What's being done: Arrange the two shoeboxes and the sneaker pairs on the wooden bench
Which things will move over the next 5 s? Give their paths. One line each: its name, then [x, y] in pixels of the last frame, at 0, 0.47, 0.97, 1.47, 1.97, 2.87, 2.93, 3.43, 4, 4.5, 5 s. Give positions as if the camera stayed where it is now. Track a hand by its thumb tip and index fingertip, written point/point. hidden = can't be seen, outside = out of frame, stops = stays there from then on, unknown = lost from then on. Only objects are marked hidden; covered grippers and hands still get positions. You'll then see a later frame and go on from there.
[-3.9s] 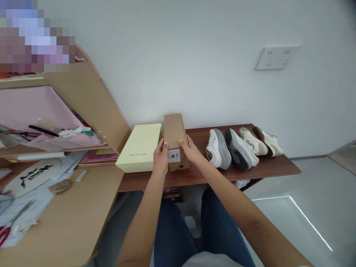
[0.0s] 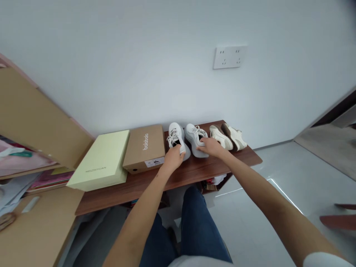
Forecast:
white sneaker with grey sole: [196, 139] [191, 135] stops
cream sneaker with brown sole: [221, 138] [221, 138] [221, 138] [221, 138] [217, 133] [215, 129] [215, 129] [216, 128] [215, 131] [214, 130] [221, 132]
cream sneaker with brown sole: [235, 136] [235, 136] [235, 136] [235, 135] [235, 133] [226, 128] [225, 128] [226, 127] [227, 127] [226, 128] [234, 131]
left hand: [185, 155]/[182, 151] [182, 152]/[181, 147] [182, 150]/[180, 144] [222, 153]/[219, 147] [221, 144]/[220, 142] [220, 141]/[220, 138] [220, 140]/[220, 138] [221, 141]/[222, 134] [216, 162]/[218, 155] [223, 139]/[217, 134] [220, 138]/[219, 138]
right hand: [197, 149]/[199, 146] [189, 146]/[191, 142] [190, 146]/[192, 141] unknown

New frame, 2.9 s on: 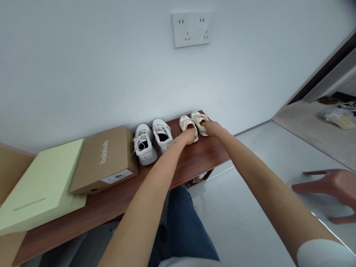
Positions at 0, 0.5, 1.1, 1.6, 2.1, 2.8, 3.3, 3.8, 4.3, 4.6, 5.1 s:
brown cardboard shoebox: [105, 159] [105, 159] [105, 159] [105, 159] [105, 159] [105, 159] [105, 159] [105, 159] [105, 159] [106, 161] [93, 174]
white sneaker with grey sole: [144, 145] [144, 145] [144, 145] [144, 145] [144, 145] [144, 145] [150, 143] [153, 149] [151, 153] stops
white sneaker with grey sole: [162, 135] [162, 135] [162, 135] [162, 135] [162, 135] [162, 135] [173, 136] [177, 144] stops
cream sneaker with brown sole: [188, 126] [188, 126] [187, 129] [187, 127] [192, 130] [193, 137] stops
cream sneaker with brown sole: [200, 122] [200, 122] [200, 123] [200, 123] [208, 126] [209, 130] stops
left hand: [195, 138]/[196, 134] [194, 140]/[195, 131] [189, 166]/[191, 157] [197, 136]/[191, 131] [192, 137]/[192, 137] [160, 159]/[149, 150] [147, 155]/[145, 155] [149, 167]/[147, 161] unknown
right hand: [207, 133]/[202, 129] [205, 133]/[201, 125] [207, 148]/[203, 144] [200, 129]/[204, 125] [217, 127]/[216, 128] [183, 143]/[187, 133] [177, 142]/[181, 141] [185, 155]/[189, 153] [116, 179]/[123, 162] [113, 170]/[119, 157] [122, 175]/[115, 180]

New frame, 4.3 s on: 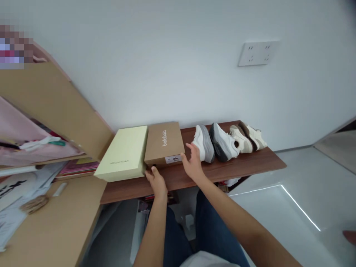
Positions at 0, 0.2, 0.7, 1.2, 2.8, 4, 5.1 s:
right hand: [183, 155]/[187, 145] [176, 150]/[178, 142] [188, 154]/[178, 157] [192, 156]/[190, 152] [131, 172]/[132, 169] [150, 167]/[150, 167] [144, 176]/[144, 165]

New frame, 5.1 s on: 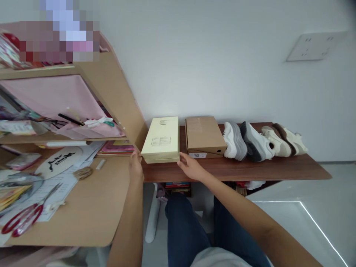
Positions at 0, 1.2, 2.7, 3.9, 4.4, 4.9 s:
left hand: [136, 153]/[140, 149] [145, 145]/[149, 145] [145, 147]/[149, 149] [146, 139]/[144, 137] [146, 140]/[146, 138] [151, 150]/[154, 151]
right hand: [178, 162]/[176, 152] [170, 144]/[178, 137] [177, 145]/[175, 145] [161, 140]/[168, 137] [155, 141]/[167, 134] [168, 141]/[176, 133]

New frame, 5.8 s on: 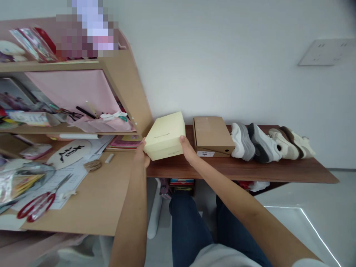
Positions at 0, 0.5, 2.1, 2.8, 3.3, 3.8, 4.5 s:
brown cardboard shoebox: [213, 136] [213, 136] [210, 135] [212, 129] [208, 129] [209, 130] [217, 130]
left hand: [145, 142]/[147, 139] [147, 143]/[146, 138] [190, 137]/[195, 137] [195, 130]/[198, 129] [200, 125]/[201, 125] [199, 129]/[201, 128] [199, 143]/[200, 143]

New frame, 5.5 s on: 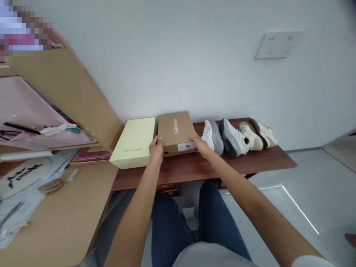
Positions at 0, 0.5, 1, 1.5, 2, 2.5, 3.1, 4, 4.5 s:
white sneaker with grey sole: [212, 137] [212, 137] [212, 137] [212, 137] [214, 137] [210, 134] [206, 130] stops
white sneaker with grey sole: [234, 138] [234, 138] [234, 138] [232, 139] [233, 138] [231, 131] [224, 129] [220, 130] [223, 130]
left hand: [162, 139]/[158, 135] [162, 142]/[158, 139] [160, 141]/[157, 137] [203, 139]/[200, 129] [213, 151]/[209, 147] unknown

